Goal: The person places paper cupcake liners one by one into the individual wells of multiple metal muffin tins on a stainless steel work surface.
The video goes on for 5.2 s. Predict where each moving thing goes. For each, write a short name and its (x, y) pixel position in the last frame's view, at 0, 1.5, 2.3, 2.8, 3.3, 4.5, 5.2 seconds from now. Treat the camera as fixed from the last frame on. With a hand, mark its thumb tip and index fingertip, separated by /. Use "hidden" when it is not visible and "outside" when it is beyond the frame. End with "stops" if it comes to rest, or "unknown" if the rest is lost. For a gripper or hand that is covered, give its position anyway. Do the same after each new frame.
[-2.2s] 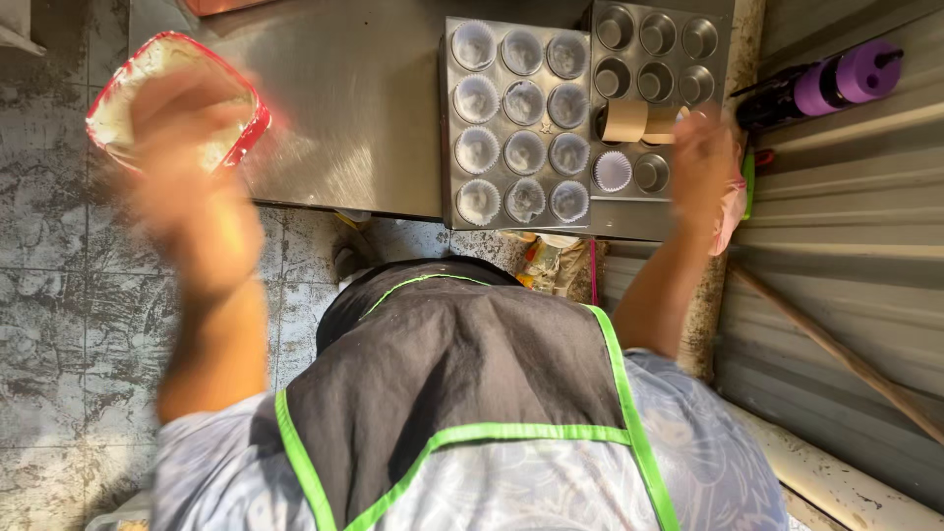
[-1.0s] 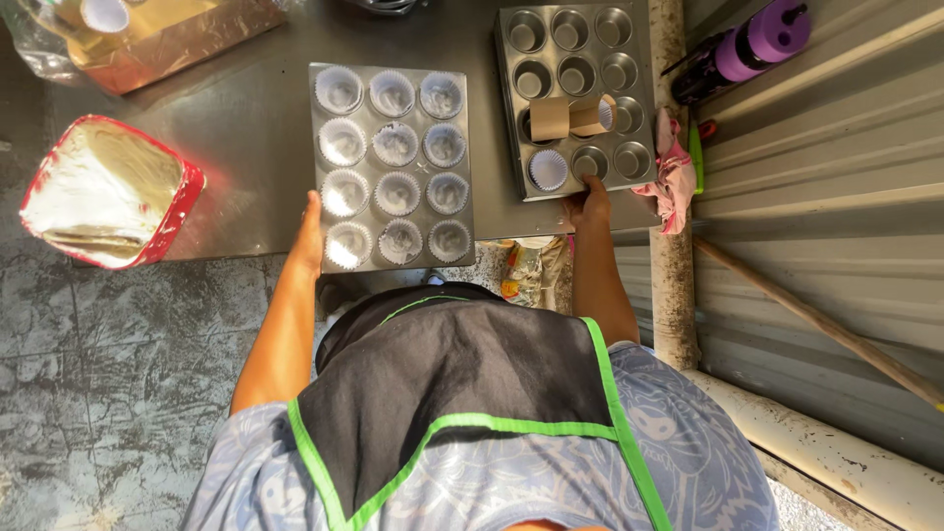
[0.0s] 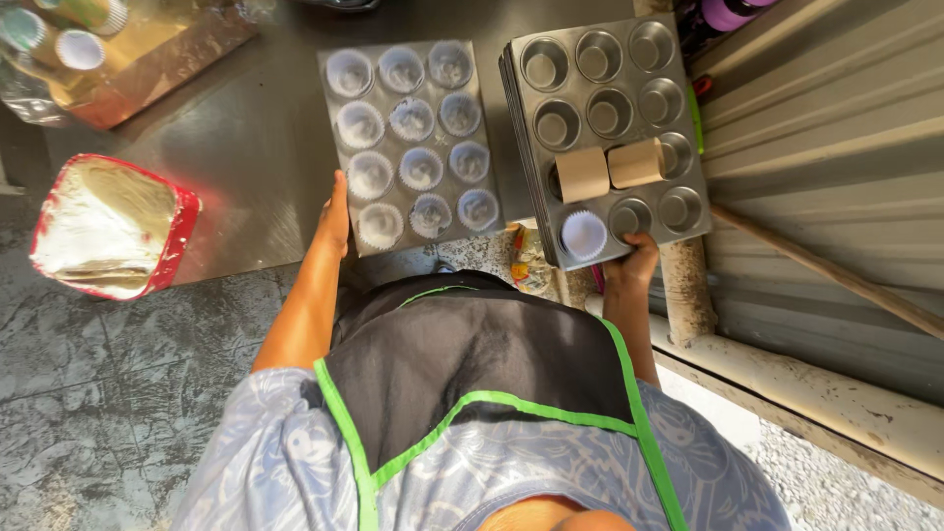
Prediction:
muffin tin full of paper liners: (410, 145) (514, 144) stops
metal muffin tin with bare wells: (612, 140) (386, 205) (344, 158) stops
empty cardboard sleeve: (581, 174) (358, 199) (458, 138) (490, 56) stops
cardboard sleeve containing liners: (637, 162) (405, 183) (515, 158) (495, 147) (522, 117) stops
stack of white paper liners: (584, 233) (376, 254) (376, 254) (376, 254) (328, 259) (322, 276) (383, 262)
left hand: (337, 173)/(356, 181) (309, 188)/(299, 171) (461, 140)/(443, 126) (322, 197)/(314, 209) (326, 282)/(320, 281) (282, 269)/(317, 258) (355, 238)/(380, 245)
right hand: (632, 233)/(628, 211) (447, 256)/(449, 263) (516, 177)/(542, 150) (497, 163)/(510, 104) (341, 277)/(336, 272) unknown

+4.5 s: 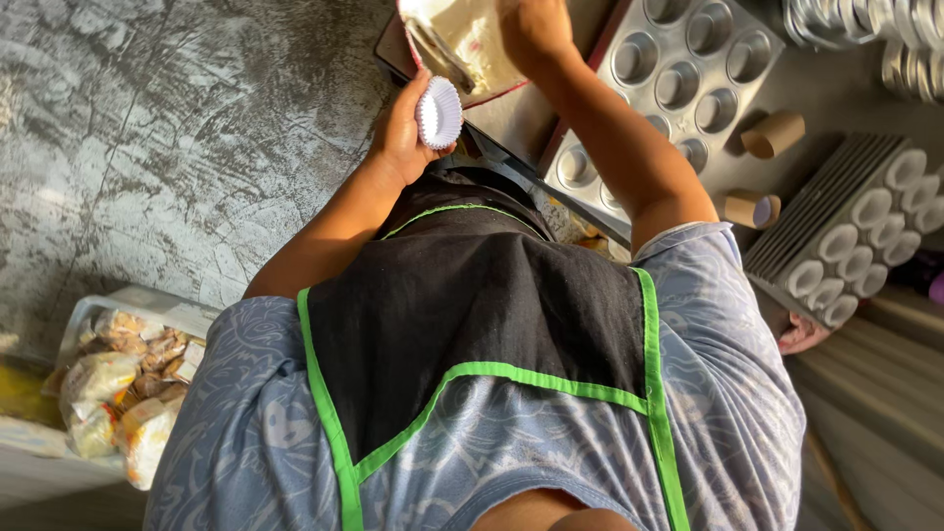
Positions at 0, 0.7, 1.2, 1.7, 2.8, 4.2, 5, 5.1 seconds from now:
stack of white paper liners: (438, 112) (493, 146) (511, 147) (508, 150) (504, 137) (497, 131) stops
white paper liner: hidden (630, 13) hidden hidden outside (571, 47) (550, 103) (549, 102)
left hand: (420, 74)/(450, 91) (495, 104)/(507, 130) (510, 105)/(529, 136) (508, 106)/(526, 137) (507, 92)/(523, 122) (492, 87)/(511, 110) (488, 88)/(506, 102) (488, 89)/(506, 103)

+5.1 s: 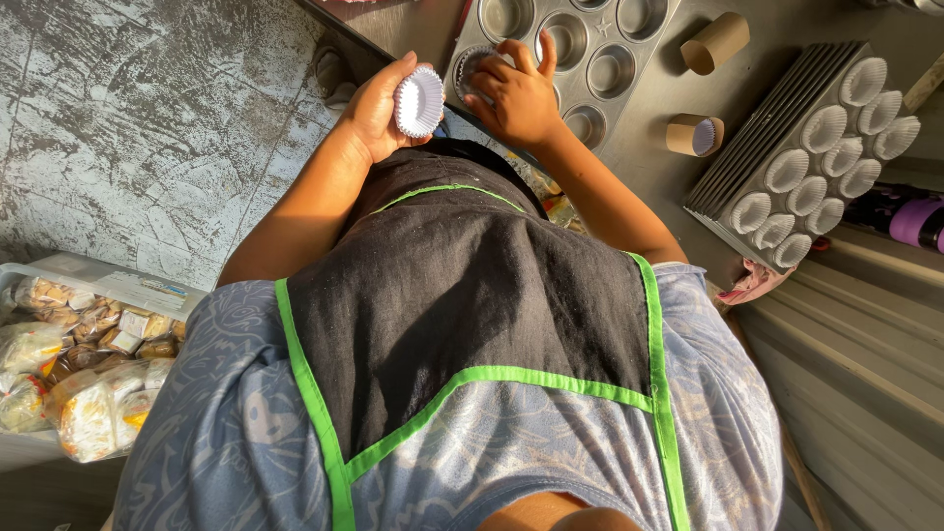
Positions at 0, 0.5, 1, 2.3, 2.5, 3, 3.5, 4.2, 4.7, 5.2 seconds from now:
stack of white paper liners: (419, 100) (418, 100) (400, 69) (399, 88) (412, 102) (409, 96) (414, 99) (452, 89) (484, 110) (472, 111)
white paper liner: (476, 74) (478, 80) hidden (477, 101) stops
white paper liner: hidden hidden hidden outside outside (543, 31) (490, 7) (552, 112) (570, 121) (560, 134)
left hand: (408, 54)/(432, 70) (402, 51)/(430, 74) (373, 25)/(410, 32) (372, 36)/(416, 67) (400, 49)/(435, 91) (396, 45)/(432, 91) (402, 44)/(435, 88) (473, 47)/(477, 81) (508, 74)/(511, 104) (485, 69)/(500, 90)
right hand: (468, 101)/(472, 80) (460, 120)/(469, 96) (411, 109)/(414, 98) outside (574, 30)/(570, 18) (550, 29)/(544, 25) (490, 46)/(478, 31) (523, 133)/(519, 118) (531, 134)/(529, 122) (536, 145)/(535, 139)

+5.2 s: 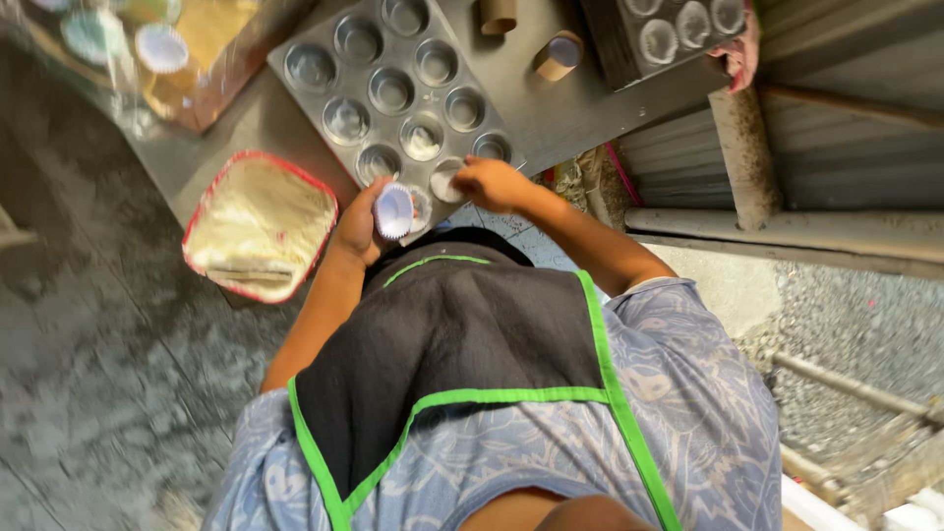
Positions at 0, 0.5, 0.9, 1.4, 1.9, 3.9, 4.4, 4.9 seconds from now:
stack of white paper liners: (392, 211) (397, 207) (387, 220) (385, 213) (356, 202) (359, 217) stops
white paper liner: (448, 180) (429, 74) (418, 84) (410, 91) (375, 106) stops
left hand: (377, 179)/(401, 181) (377, 177)/(402, 186) (361, 194)/(379, 187) (358, 187)/(379, 182) (318, 185)/(354, 175) (328, 202)/(348, 195) stops
right hand: (462, 192)/(458, 188) (446, 91)/(432, 81) (426, 96)/(428, 81) (418, 120)/(418, 90) (378, 222)/(368, 213) unknown

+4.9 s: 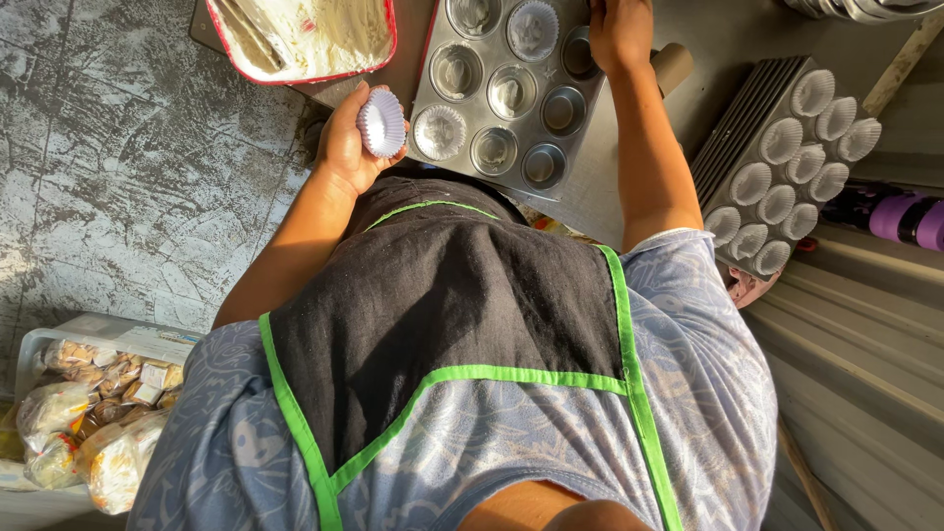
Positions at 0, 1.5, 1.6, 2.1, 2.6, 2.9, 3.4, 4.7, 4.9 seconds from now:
stack of white paper liners: (381, 122) (390, 122) (390, 123) (391, 120) (380, 100) (349, 94) (333, 101) (402, 120) (402, 117)
white paper liner: hidden (581, 48) (585, 48) (594, 61) (604, 82) stops
white paper liner: hidden hidden hidden hidden hidden (427, 7) (377, 3) (564, 90) (566, 93)
left hand: (359, 86)/(383, 92) (370, 85)/(395, 90) (369, 85)/(394, 89) (371, 81)/(397, 86) (352, 58)/(397, 71) (312, 57)/(352, 59) (302, 65)/(336, 71) (396, 81)/(415, 92) (392, 78)/(412, 90)

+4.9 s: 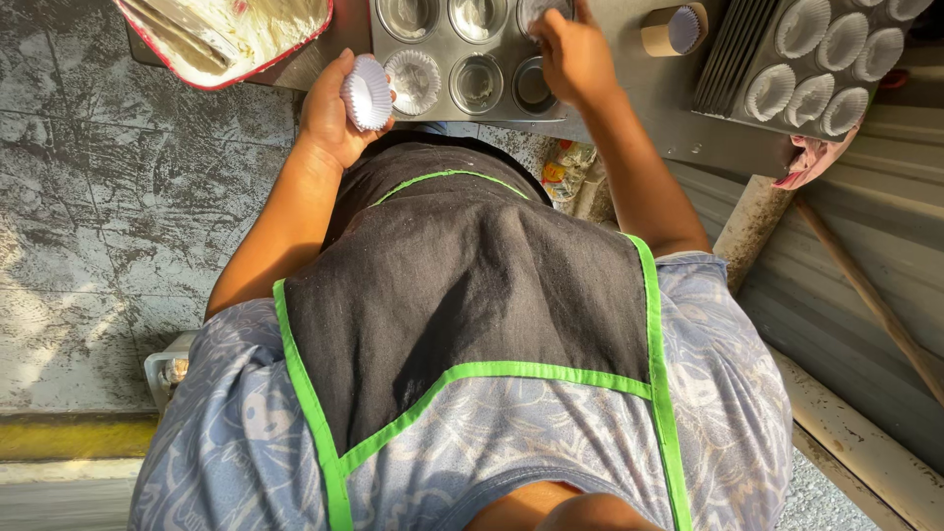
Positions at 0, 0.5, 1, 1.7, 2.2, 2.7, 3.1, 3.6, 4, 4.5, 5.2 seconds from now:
stack of white paper liners: (367, 91) (376, 72) (388, 76) (422, 80) (376, 71) (378, 73) (392, 75) (385, 71) stops
white paper liner: (541, 16) (540, 84) (536, 79) (523, 75) (523, 75) (523, 75) (523, 75) (523, 75) (523, 75) (523, 75) hidden
white paper liner: hidden hidden hidden (444, 54) (473, 72) (471, 75) hidden hidden hidden (476, 93) (476, 93)
white paper liner: hidden hidden hidden hidden hidden hidden hidden hidden (386, 65) (418, 12) (422, 7)
left hand: (344, 53)/(371, 60) (355, 30)/(384, 36) (368, 32)/(400, 38) (404, 31)/(439, 47) (350, 38)/(388, 45) (354, 38)/(389, 45) (366, 35)/(406, 40) (357, 33)/(398, 44) (349, 32)/(394, 40) (352, 35)/(385, 40) (350, 37)/(386, 40)
right hand: (550, 35)/(542, 26) (542, 108)/(532, 105) (512, 106)/(515, 93) (459, 94)/(464, 85) (474, 112)/(477, 95) (453, 125)/(469, 93) (411, 107)/(399, 99) (398, 109)/(398, 92) (401, 100)/(400, 81) (443, 26)/(429, 24) (412, 50)/(428, 23)

